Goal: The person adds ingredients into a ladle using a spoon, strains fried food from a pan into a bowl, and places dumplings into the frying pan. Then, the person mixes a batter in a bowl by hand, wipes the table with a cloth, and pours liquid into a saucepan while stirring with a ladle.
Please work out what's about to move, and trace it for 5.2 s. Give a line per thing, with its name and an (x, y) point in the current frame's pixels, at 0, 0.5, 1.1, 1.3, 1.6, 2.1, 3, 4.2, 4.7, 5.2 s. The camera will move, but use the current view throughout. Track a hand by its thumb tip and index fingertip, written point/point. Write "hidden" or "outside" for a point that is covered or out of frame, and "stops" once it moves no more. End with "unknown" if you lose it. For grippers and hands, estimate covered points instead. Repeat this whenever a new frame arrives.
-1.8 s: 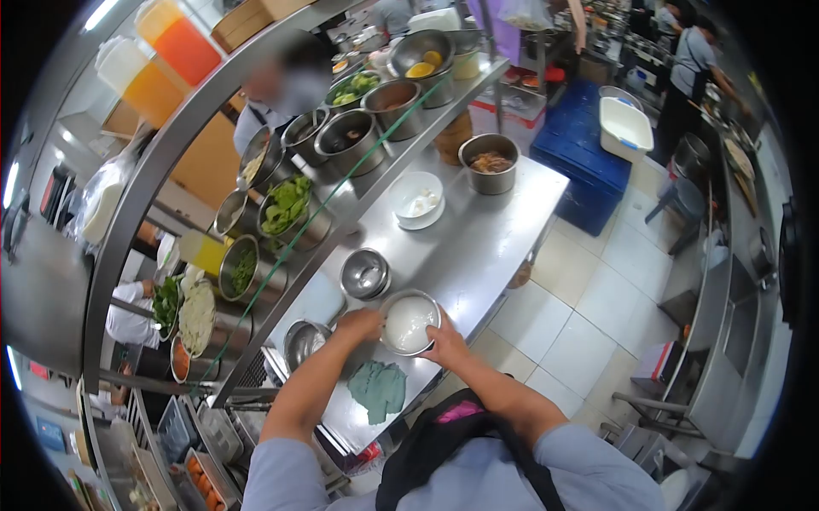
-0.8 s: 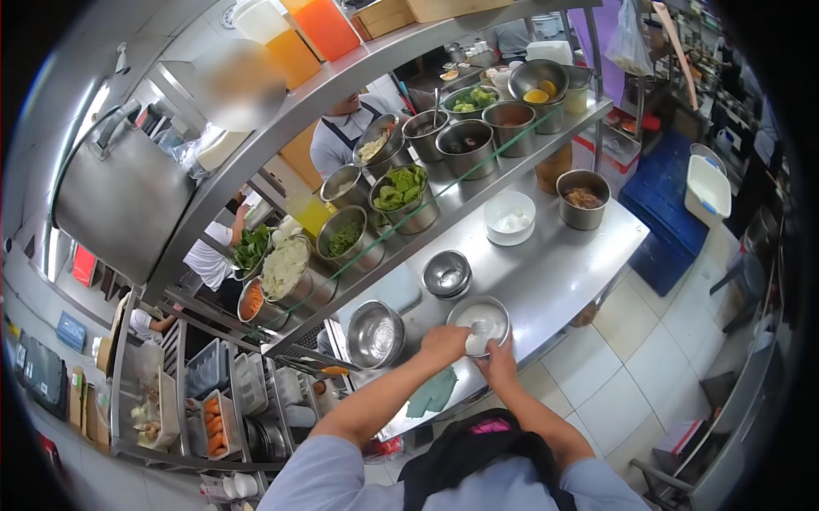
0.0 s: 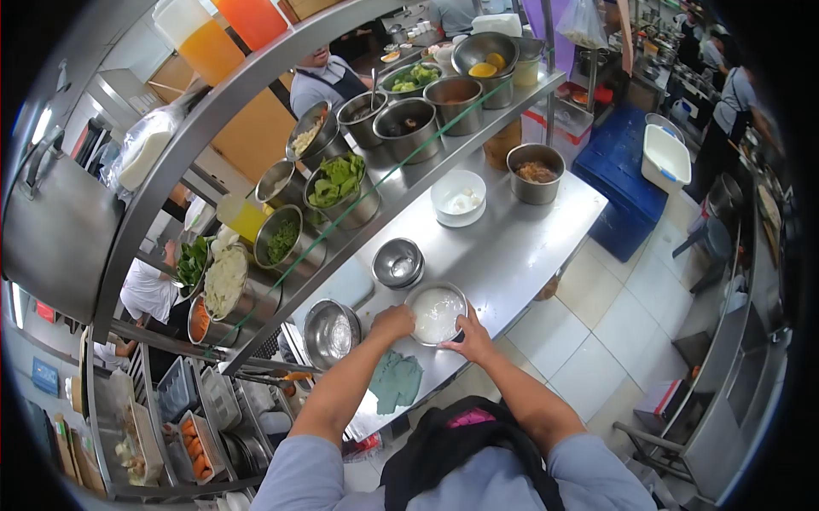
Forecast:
metal spoon: (421, 314) (419, 322) (417, 332) (417, 332) (417, 332) (417, 332) (417, 332) hidden hidden (415, 325)
green cleaning cloth: (395, 381) (397, 378) (483, 311) (511, 260) (570, 228) (461, 390) (388, 394) stops
left hand: (410, 323)/(409, 321) (412, 392)/(410, 379) (439, 392)/(441, 379) (427, 407)/(427, 397) (424, 416)/(426, 405) (463, 385)/(466, 372) (384, 378)/(383, 372) (420, 313)/(416, 313) (407, 320)/(405, 317) (407, 326)/(410, 322)
right hand: (443, 346)/(461, 329) (523, 382)/(529, 371) (476, 339)/(476, 324) (504, 284)/(504, 267) (558, 243)/(566, 237) (477, 383)/(467, 381) (445, 391)/(441, 374) (444, 347)/(459, 328) stops

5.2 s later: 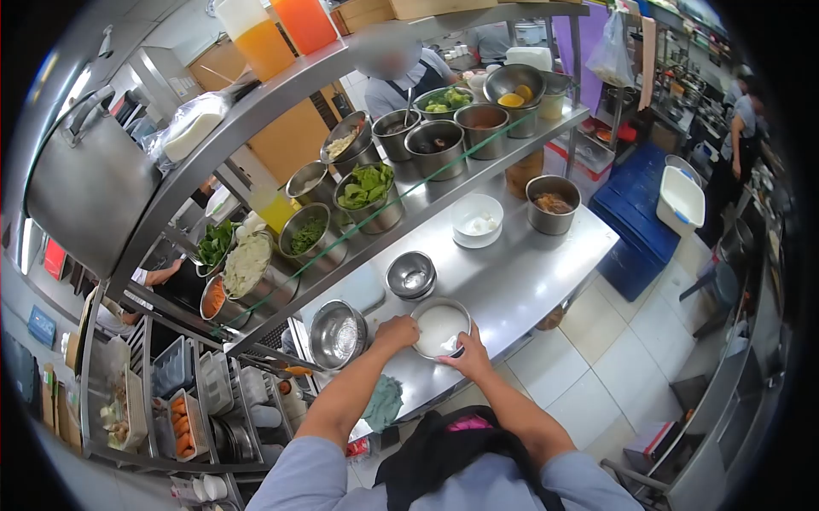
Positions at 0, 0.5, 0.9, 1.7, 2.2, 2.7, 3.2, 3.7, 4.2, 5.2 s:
metal spoon: (420, 335) (422, 334) (425, 309) (431, 311) hidden hidden hidden hidden hidden hidden
left hand: (412, 335)/(415, 332) (412, 339)/(416, 336) (415, 323)/(412, 323) (420, 321)/(421, 319) (424, 328)/(425, 325) (422, 311)/(419, 308) (426, 325)/(430, 322) (423, 320)/(421, 312) (413, 318)/(416, 318) (412, 316)/(413, 310)
right hand: (442, 359)/(463, 346) (442, 360)/(463, 348) (441, 358)/(463, 346) (440, 357)/(462, 346) (441, 360)/(462, 349) (438, 359)/(460, 350) (434, 363)/(455, 352) (433, 360)/(456, 351) (434, 357)/(457, 348) outside

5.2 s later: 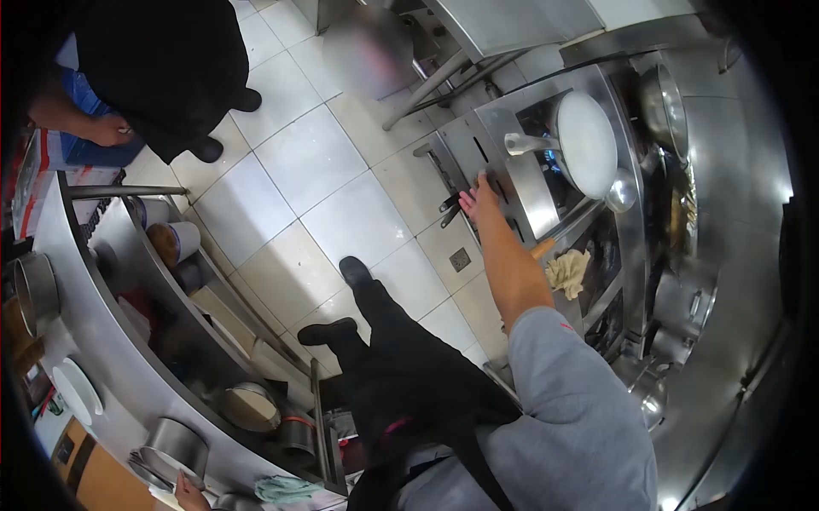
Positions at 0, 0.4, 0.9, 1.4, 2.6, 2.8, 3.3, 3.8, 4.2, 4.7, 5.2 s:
metal spoon: hidden hidden hidden hidden hidden (182, 486) (180, 494) (178, 502) hidden hidden hidden
left hand: (183, 479)/(177, 472) (183, 479)/(177, 472) (183, 479)/(176, 471) (184, 476)/(179, 469) (173, 488)/(172, 486) (177, 491)/(176, 486) (185, 484)/(185, 478) outside/(188, 509) (171, 484)/(170, 480) (160, 481)/(158, 472) (174, 494)/(168, 488)
right hand: (481, 170)/(477, 185) (480, 173)/(475, 184) (484, 176)/(474, 184) (484, 181)/(472, 190) (178, 460)/(158, 455) (180, 459)/(162, 457) (181, 452)/(163, 453) (174, 458)/(153, 455) (179, 459)/(157, 454) (174, 461)/(155, 455) (174, 468)/(156, 462)

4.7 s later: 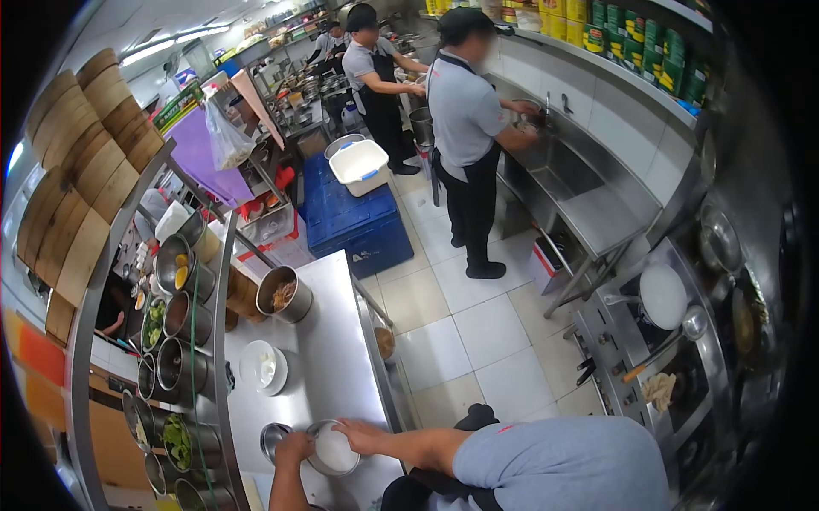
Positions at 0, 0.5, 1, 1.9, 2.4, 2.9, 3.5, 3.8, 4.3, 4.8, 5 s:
left hand: (310, 446)/(310, 443) (321, 455)/(315, 452) (321, 460)/(310, 456) (327, 454)/(328, 453) (325, 460)/(326, 455) (304, 455)/(306, 454) (311, 453)/(314, 448) (317, 464)/(316, 459) (313, 461)/(307, 460) (322, 470)/(320, 474) (324, 469)/(323, 471)
right hand: (349, 437)/(334, 427) (349, 438)/(333, 429) (348, 439)/(332, 430) (347, 437)/(331, 428) (344, 437)/(322, 422) stops

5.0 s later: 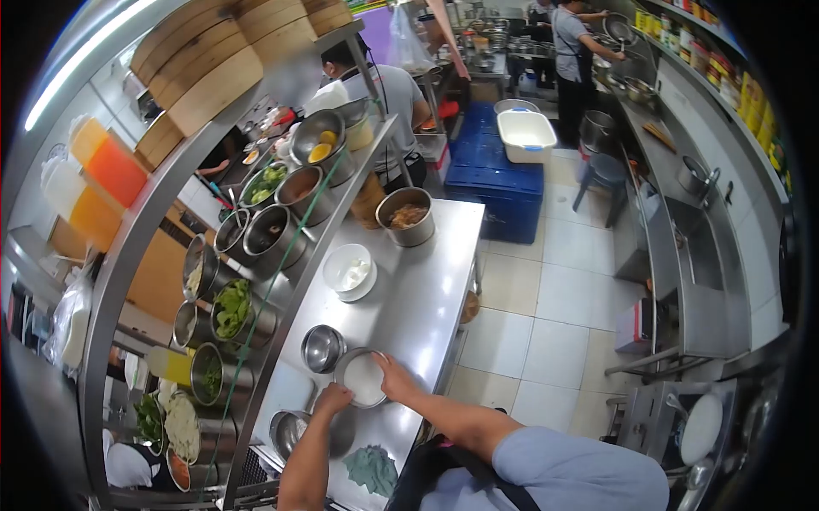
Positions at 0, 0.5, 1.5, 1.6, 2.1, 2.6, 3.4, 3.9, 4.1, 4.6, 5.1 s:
metal spoon: hidden hidden (362, 375) (355, 372) (357, 362) (363, 364) (358, 401) (359, 398) (360, 398) (359, 391) (363, 372)
left hand: (351, 394)/(348, 395) (358, 386)/(355, 386) (356, 380)/(358, 378) (350, 384)/(350, 381) (354, 374)/(352, 367) (349, 372)/(349, 369) (345, 409)/(343, 406) (351, 404)/(349, 400) (352, 405)/(351, 400) (353, 401)/(351, 395) (357, 386)/(358, 376)

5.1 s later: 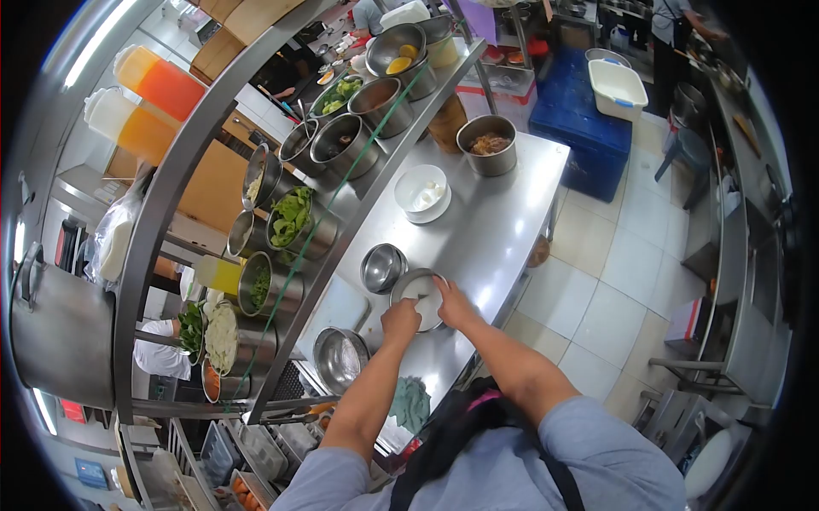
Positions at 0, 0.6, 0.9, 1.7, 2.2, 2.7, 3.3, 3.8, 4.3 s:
metal spoon: (420, 299) hidden hidden hidden hidden (415, 304) (412, 303) (411, 302) (412, 320)
left hand: (411, 313)/(415, 302) (410, 290)/(409, 291) (401, 298)/(399, 297) (398, 309)/(399, 306) (407, 312)/(406, 310) (406, 311)/(412, 307) (410, 309)/(414, 302) (405, 311)/(409, 306) (410, 402)/(408, 389)
right hand: (445, 305)/(437, 278) (445, 305)/(438, 277) (447, 305)/(437, 279) (446, 306)/(436, 278) (446, 306)/(434, 278) (447, 305)/(435, 278) (446, 305)/(436, 277) (440, 304)/(433, 278) (592, 396)/(603, 380)

